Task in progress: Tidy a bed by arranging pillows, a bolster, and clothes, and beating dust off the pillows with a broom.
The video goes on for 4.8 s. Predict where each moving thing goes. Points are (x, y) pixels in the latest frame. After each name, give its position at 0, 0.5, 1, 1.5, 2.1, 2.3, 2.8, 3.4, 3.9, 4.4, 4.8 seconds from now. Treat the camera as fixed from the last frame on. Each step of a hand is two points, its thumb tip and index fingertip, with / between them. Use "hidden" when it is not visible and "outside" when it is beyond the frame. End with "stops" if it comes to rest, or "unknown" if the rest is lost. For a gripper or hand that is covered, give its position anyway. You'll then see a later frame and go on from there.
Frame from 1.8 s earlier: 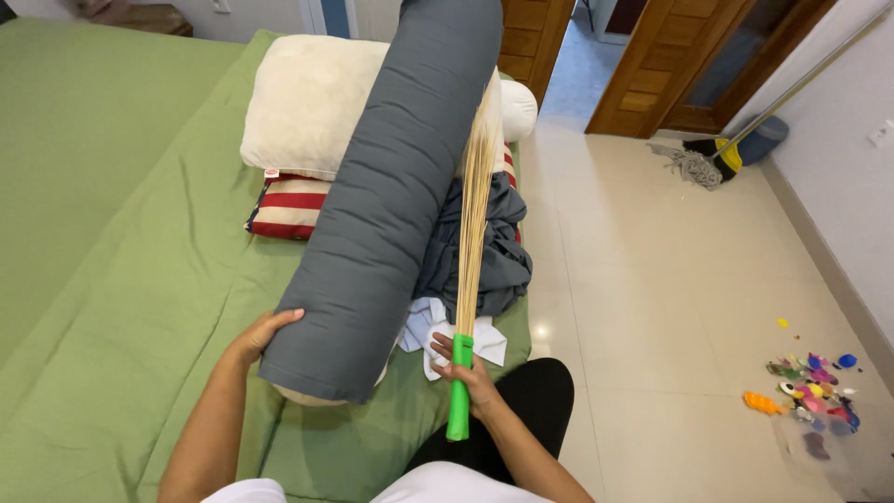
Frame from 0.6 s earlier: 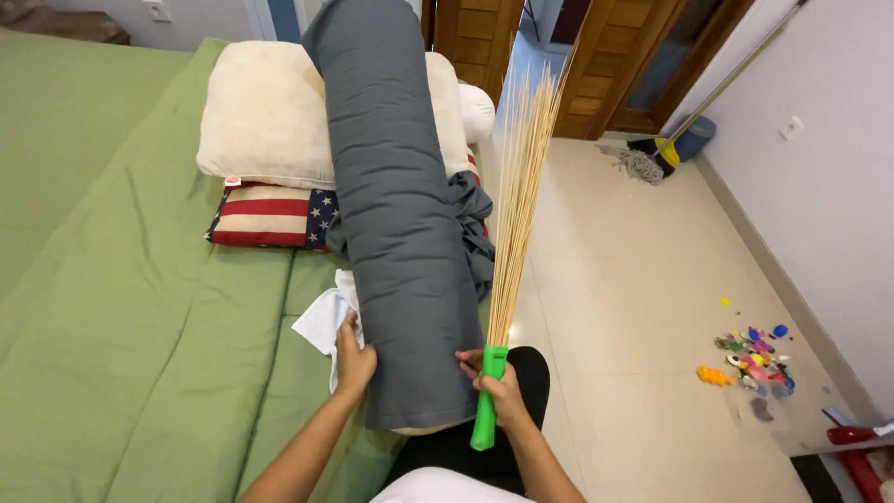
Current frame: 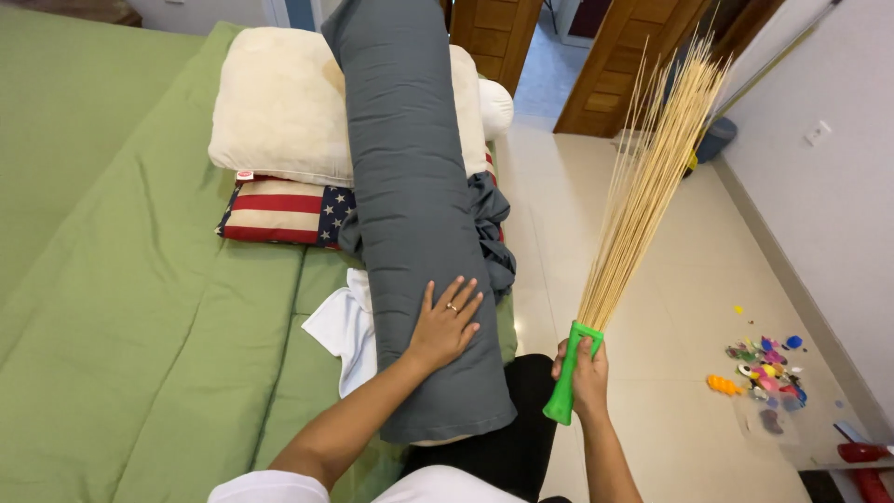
gray bolster: (415, 217) (421, 239) (422, 229) (418, 228) (421, 243) (424, 252) (420, 256) (358, 247) (342, 246) (360, 233) (363, 225)
stick broom with green handle: (626, 245) (477, 184) (471, 194) (507, 247) (581, 258) (500, 290) (555, 308) (547, 291) (491, 240) (362, 350) (381, 329)
left hand: (477, 330)/(476, 295) (474, 425)/(479, 395) (472, 428)/(478, 400) (470, 424)/(475, 397) (470, 417)/(477, 389) (471, 412)/(476, 385) (423, 429)/(382, 377) (227, 383)/(226, 368) (232, 377)/(217, 395) (231, 422)/(235, 428) (323, 431)/(322, 436)
right hand: (582, 336)/(570, 327) (542, 242)/(554, 240) (533, 254)/(544, 256) (525, 316)/(528, 320) (569, 378)/(563, 380) (561, 408)/(564, 412) (565, 427)/(557, 429) (557, 434)/(551, 423) (526, 332)/(527, 321) (455, 395)/(463, 391) (451, 397)/(454, 401)

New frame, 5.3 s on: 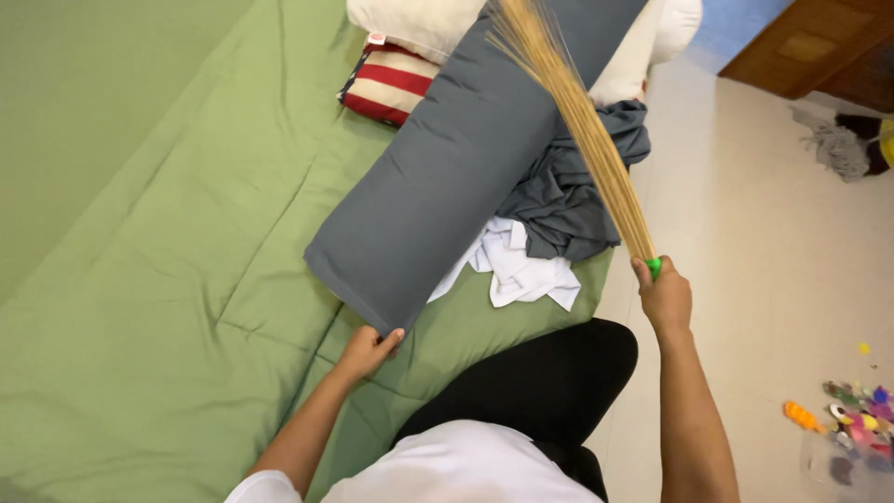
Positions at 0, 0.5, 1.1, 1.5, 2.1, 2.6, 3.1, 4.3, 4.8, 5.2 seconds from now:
gray bolster: (468, 147) (495, 120) (521, 123) (535, 143) (534, 151) (539, 130) (503, 148) (587, 249) (594, 254) (577, 251)
stick broom with green handle: (598, 154) (512, 196) (738, 164) (691, 123) (636, 133) (485, 193) (604, 107) (855, 247) (754, 352) (681, 289)
left hand: (404, 331)/(398, 344) (391, 329)/(390, 330) (443, 211)/(402, 186) (476, 270)/(427, 212) (470, 269)/(422, 208) (444, 254)/(402, 202) (419, 240)/(393, 201) (559, 332)/(560, 266) (549, 317)/(548, 265) (528, 290)/(524, 252)
right hand: (622, 260)/(641, 270) (576, 275)/(600, 276) (681, 271)/(665, 278) (721, 223)/(745, 239) (652, 230)/(670, 234) (602, 234)/(621, 229) (621, 219)/(632, 221) (820, 327)/(829, 343) (718, 389)/(711, 401) (652, 382)/(653, 392)

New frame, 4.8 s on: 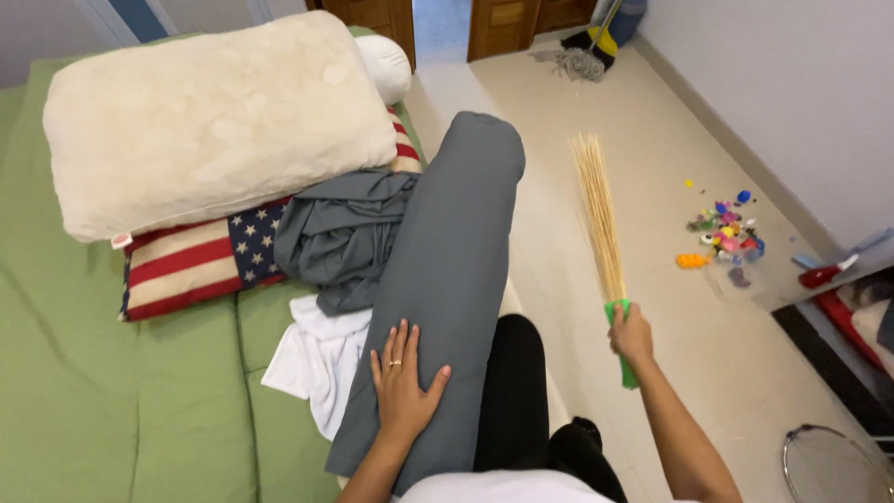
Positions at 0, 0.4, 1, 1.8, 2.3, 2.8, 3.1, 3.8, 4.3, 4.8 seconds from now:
gray bolster: (440, 293) (420, 304) (424, 335) outside outside outside outside outside outside outside
stick broom with green handle: (608, 265) (529, 258) (533, 248) (545, 243) (571, 262) (509, 259) (430, 250) (430, 280) (472, 272) (576, 267)
cream pillow: (221, 123) (221, 123) (221, 123) (221, 123) (221, 123) (221, 123) (221, 123) (221, 123) (221, 123) (196, 103)
left hand: (444, 373)/(411, 332) (411, 364)/(385, 334) (396, 316)/(374, 319) (151, 423)/(80, 401) outside outside outside outside (176, 287)/(163, 281) (151, 126)/(175, 132)
right hand: (608, 311)/(611, 322) (564, 345)/(571, 351) (513, 290)/(503, 278) (493, 290)/(501, 275) (540, 299)/(549, 305) (493, 323)/(496, 324) (453, 367)/(454, 361) (452, 384)/(450, 378) (472, 393)/(474, 385) (539, 380)/(538, 377)

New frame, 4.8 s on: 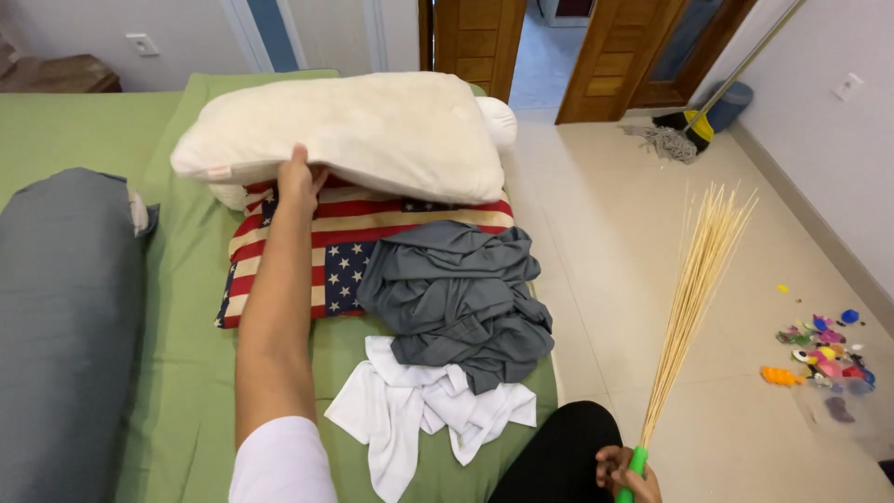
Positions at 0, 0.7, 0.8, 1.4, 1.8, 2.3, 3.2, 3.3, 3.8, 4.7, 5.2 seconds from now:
stick broom with green handle: (676, 349) (720, 282) (721, 287) (630, 272) (549, 294) (533, 306) (562, 227) (550, 240) (550, 268) (626, 309) (607, 325)
cream pillow: (342, 133) (411, 299) (411, 299) (409, 286) (407, 289) (402, 292) (398, 287) (399, 292) (408, 290) (434, 323) (432, 327)
left hand: (297, 147)/(313, 153) (374, 371)/(353, 340) (366, 380)/(338, 355) (357, 436)/(318, 432) (355, 439)/(315, 433) (354, 438)/(317, 431) (356, 445)/(321, 436) (356, 445)/(321, 438) (336, 424)/(323, 417) (391, 418)/(371, 401) (385, 423)/(359, 399)
right hand: (616, 467)/(614, 462) (635, 397)/(634, 389) (620, 397)/(620, 380) (616, 355)/(614, 368) (620, 384)/(633, 383) (596, 395)/(603, 388) (581, 326)/(589, 324) (577, 325)/(581, 329) (573, 389)/(577, 389) (643, 407)/(647, 413) (626, 416)/(627, 424)

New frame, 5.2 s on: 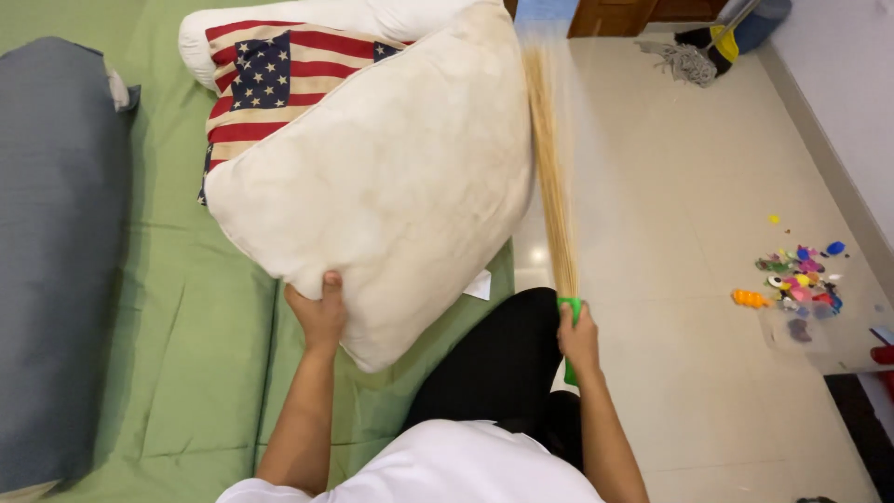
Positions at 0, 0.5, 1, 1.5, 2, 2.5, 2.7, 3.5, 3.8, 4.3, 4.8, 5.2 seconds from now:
stick broom with green handle: (559, 224) (457, 259) (422, 264) (478, 224) (622, 250) (478, 214) (369, 245) (590, 255) (566, 256) (610, 272) (599, 272) (566, 242)
cream pillow: (380, 189) (373, 185) (379, 184) (375, 193) (381, 185) (361, 199) (371, 195) (434, 217) (420, 213) (396, 104) (426, 168) (419, 176)
left hand: (336, 272)/(317, 256) (252, 271)/(251, 271) (352, 311)/(339, 310) (319, 293)/(316, 302) (226, 223)/(213, 239) (224, 203)/(219, 193) (217, 206)/(231, 192) (418, 195)/(377, 137) (382, 202)/(381, 182) (339, 93)/(315, 93) (407, 213)/(397, 166) (395, 249)/(377, 216)
right hand: (562, 304)/(563, 312) (536, 332)/(550, 327) (511, 332)/(522, 328) (524, 320)/(533, 321) (597, 321)/(592, 330) (514, 323)/(512, 329) (485, 336)/(495, 334) (565, 333)/(559, 340) (550, 334)/(544, 340) (582, 351)/(574, 353) (576, 347)/(570, 351) (547, 332)/(545, 332)

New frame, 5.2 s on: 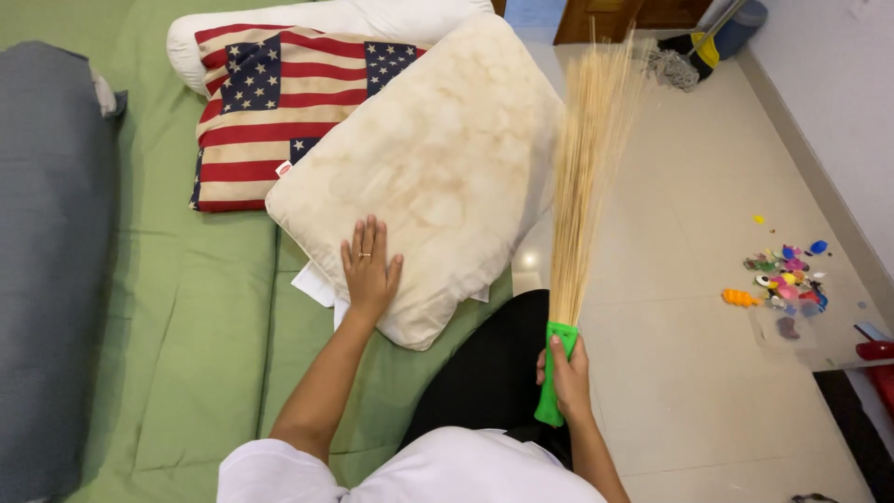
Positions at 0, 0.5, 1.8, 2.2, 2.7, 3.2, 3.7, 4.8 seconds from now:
stick broom with green handle: (573, 245) (451, 268) (629, 262) (624, 254) (717, 264) (427, 303) (435, 297) (562, 246)
cream pillow: (422, 182) (430, 174) (428, 180) (421, 177) (404, 176) (420, 177) (426, 178) (422, 205)
left hand: (400, 256)/(380, 222) (410, 306)/(370, 278) (412, 318)/(363, 286) (405, 304)/(385, 288) (315, 266)/(305, 263) (323, 289)/(325, 285) (328, 301)/(331, 295) (363, 257)/(332, 242)
right hand: (556, 336)/(554, 336) (529, 334)/(540, 334) (602, 317)/(606, 324) (587, 340)/(594, 338) (621, 341)/(618, 324) (481, 355)/(474, 343) (489, 350)/(483, 331) (560, 315)/(545, 323)

